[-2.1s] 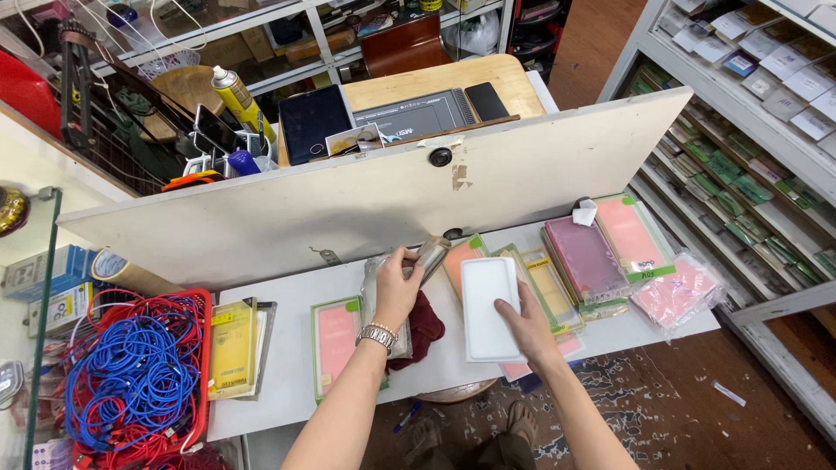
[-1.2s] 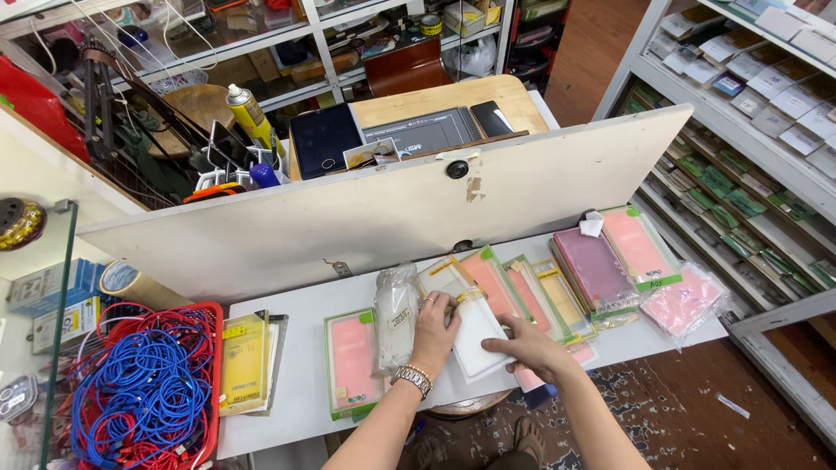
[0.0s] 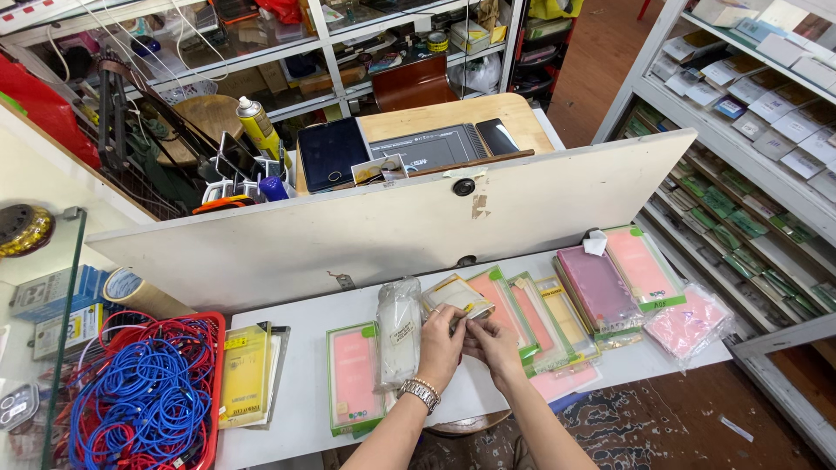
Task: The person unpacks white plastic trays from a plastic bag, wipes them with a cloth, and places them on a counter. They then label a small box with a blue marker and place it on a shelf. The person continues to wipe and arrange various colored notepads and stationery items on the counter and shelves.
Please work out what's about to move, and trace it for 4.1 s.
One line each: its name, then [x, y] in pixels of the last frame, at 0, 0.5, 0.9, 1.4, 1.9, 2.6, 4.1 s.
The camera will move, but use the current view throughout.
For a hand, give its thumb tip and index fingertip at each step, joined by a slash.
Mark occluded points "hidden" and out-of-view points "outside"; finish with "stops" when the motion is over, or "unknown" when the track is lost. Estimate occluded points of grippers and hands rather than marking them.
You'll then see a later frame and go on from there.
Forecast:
clear plastic box with yellow label: [455, 300] [458, 298] [464, 304] [465, 318] [462, 320] [457, 311] [446, 305]
stack of white plastic trays: [457, 304] [460, 302] [466, 308] [466, 320] [465, 323] [462, 314] [442, 306]
left hand: [463, 320]/[461, 317] [459, 317]/[457, 316] [474, 330]/[471, 325] [442, 282]/[461, 308] [437, 278]/[475, 299] [430, 276]/[473, 287] [402, 273]/[430, 285]
right hand: [472, 325]/[466, 328] [468, 317]/[463, 326] [492, 317]/[484, 312] [496, 317]/[486, 290] [490, 322]/[486, 290] [484, 330]/[484, 305] [506, 315]/[501, 311]

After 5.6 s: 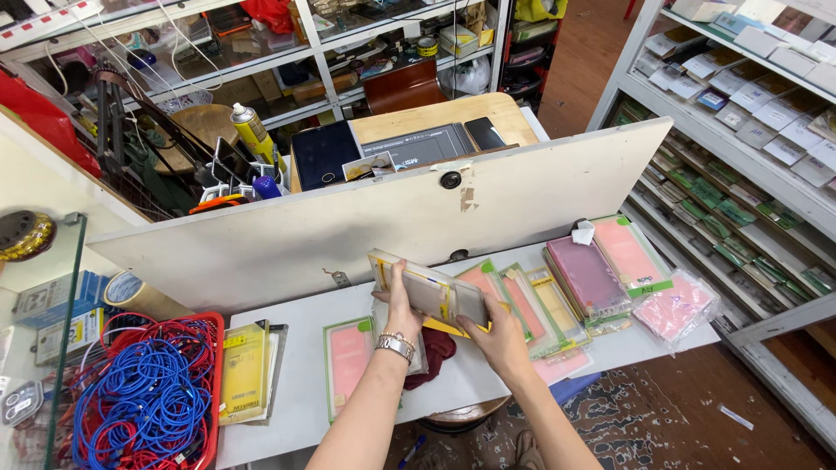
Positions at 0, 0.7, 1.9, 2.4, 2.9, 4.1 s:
clear plastic box with yellow label: [425, 290] [445, 294] [509, 265] stops
stack of white plastic trays: [438, 295] [474, 305] [459, 288] [403, 309] [362, 319] [365, 309]
maroon cloth: [432, 352] [432, 352] [432, 352] [432, 352] [428, 357] [401, 331]
yellow card: [444, 325] hidden [462, 322] [468, 311] stops
left hand: [402, 264]/[374, 295] [422, 261]/[375, 292] [440, 251]/[453, 266] [380, 262]/[405, 271] [318, 290]/[355, 297] [346, 270]/[380, 282]
right hand: [462, 321]/[474, 304] [487, 327]/[496, 311] [465, 317]/[478, 287] [417, 321]/[408, 293] [436, 356]/[445, 338] [431, 315]/[424, 303]

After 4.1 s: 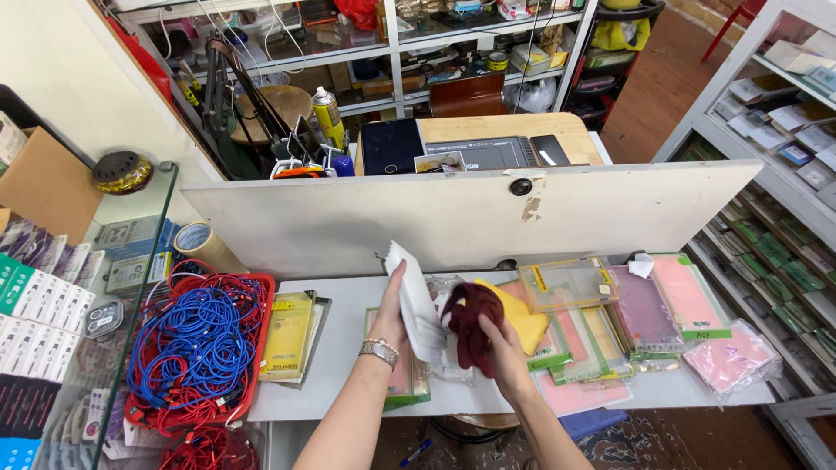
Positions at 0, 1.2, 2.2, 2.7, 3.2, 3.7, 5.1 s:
stack of white plastic trays: [414, 303] [417, 290] [456, 311] [458, 317] [476, 321] [442, 310] [507, 307]
smaller stack of white plastic trays: hidden hidden hidden hidden [427, 333] [433, 363] [429, 325]
maroon cloth: [473, 324] [453, 391] stops
yellow card: [519, 317] [494, 307] [523, 317] stops
left hand: [402, 261]/[431, 279] [407, 249]/[420, 263] [454, 275]/[449, 268] [450, 285]/[453, 273] [427, 284]/[454, 296] [400, 270]/[457, 276] [415, 284]/[439, 288]
right hand: [483, 318]/[474, 306] [478, 320]/[499, 299] [449, 322]/[463, 286] [469, 322]/[471, 290] [486, 310]/[495, 293] [455, 311]/[457, 293] [519, 292]/[513, 289]

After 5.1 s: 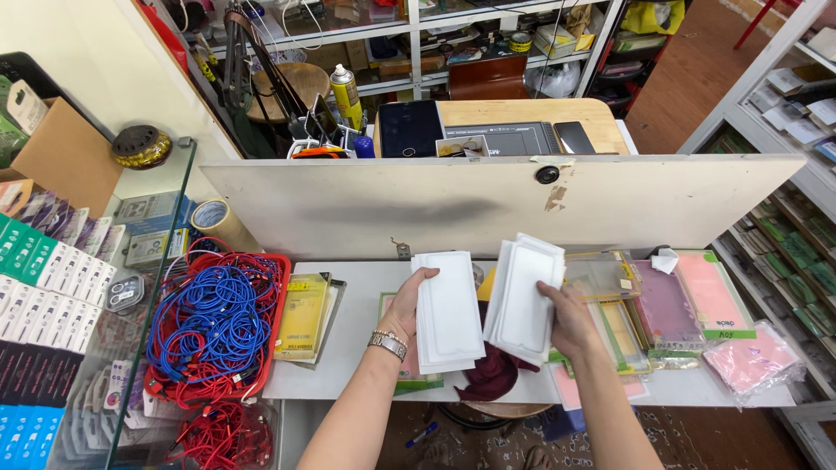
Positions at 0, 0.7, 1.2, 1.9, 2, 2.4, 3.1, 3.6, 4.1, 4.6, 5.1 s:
stack of white plastic trays: [525, 298] [511, 314] [502, 313] [540, 298] [536, 282] [460, 304] [464, 304] [495, 289] [526, 306] [494, 283] [496, 294]
smaller stack of white plastic trays: [447, 311] [452, 315] [452, 315] [457, 310] [461, 317] [432, 329] [435, 305] [437, 289] [421, 346] [410, 330] [410, 330]
left hand: [435, 268]/[458, 274] [441, 270]/[463, 277] [457, 273]/[468, 273] [438, 267]/[458, 274] [439, 269]/[461, 278] [423, 261]/[460, 268] [461, 247]/[469, 258] [428, 265]/[449, 264] [449, 294]/[408, 270] [495, 260]/[498, 248] [509, 279]/[505, 271]
right hand: [540, 284]/[533, 281] [517, 298]/[512, 293] [511, 297]/[509, 278] [555, 281]/[543, 276] [544, 271]/[540, 258] [483, 332]/[472, 303] [460, 324]/[470, 285] [507, 305]/[485, 300] [548, 307]/[505, 304] [561, 317]/[507, 307] [529, 289]/[532, 271]

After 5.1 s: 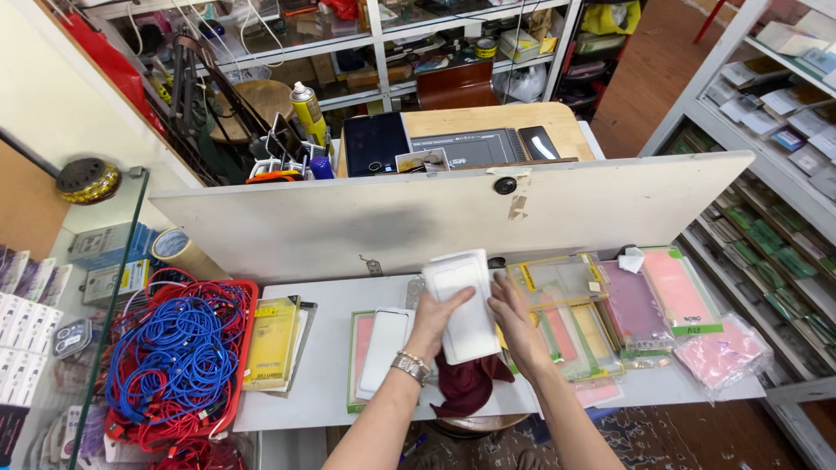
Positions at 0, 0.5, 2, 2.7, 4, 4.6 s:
clear plastic box with yellow label: [559, 281] [559, 281] [525, 264] [513, 275] [330, 278] [323, 292]
stack of white plastic trays: [462, 305] [540, 297] [606, 297] [545, 349] [378, 355] [406, 326]
left hand: [472, 291]/[469, 282] [429, 267]/[426, 266] [505, 289]/[514, 295] [486, 299]/[496, 300] [330, 296]/[343, 297] [323, 312]/[333, 315]
right hand: [493, 299]/[499, 279] [552, 295]/[537, 289] [618, 295]/[635, 271] [543, 331]/[562, 296] [398, 349]/[410, 356] [410, 323]/[423, 312]

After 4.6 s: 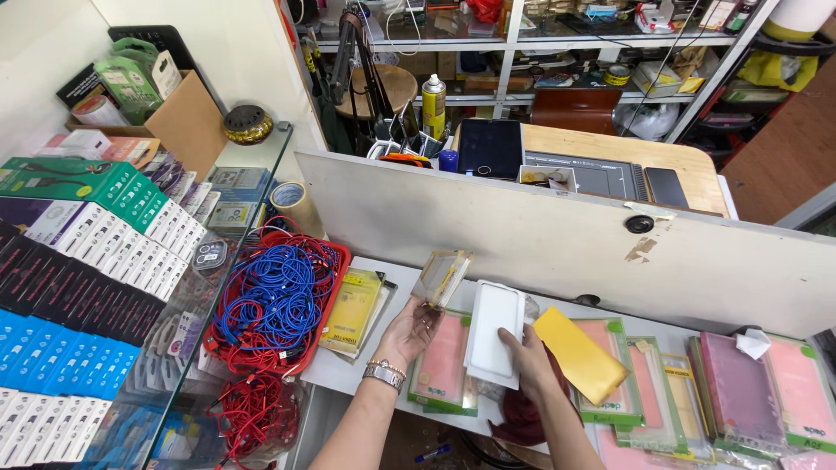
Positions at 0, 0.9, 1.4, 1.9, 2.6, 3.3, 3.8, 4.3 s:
clear plastic box with yellow label: [440, 278] [495, 281] [504, 283] [475, 277] [461, 332] [445, 341] [445, 329] [451, 318]
stack of white plastic trays: [495, 333] [527, 338] [520, 305] [496, 309] [533, 312] [461, 297] [523, 324] [533, 340]
left hand: [421, 296]/[429, 302] [477, 301]/[488, 305] [485, 300]/[494, 303] [421, 253]/[476, 237] [435, 299]/[404, 300] [466, 300]/[464, 287] [486, 381]/[468, 343] [465, 326]/[462, 320]
right hand: [502, 332]/[513, 324] [537, 341]/[544, 310] [542, 336]/[552, 314] [535, 343]/[532, 320] [543, 350]/[547, 327] [460, 316]/[464, 274] [528, 334]/[535, 323] [550, 352]/[555, 329]

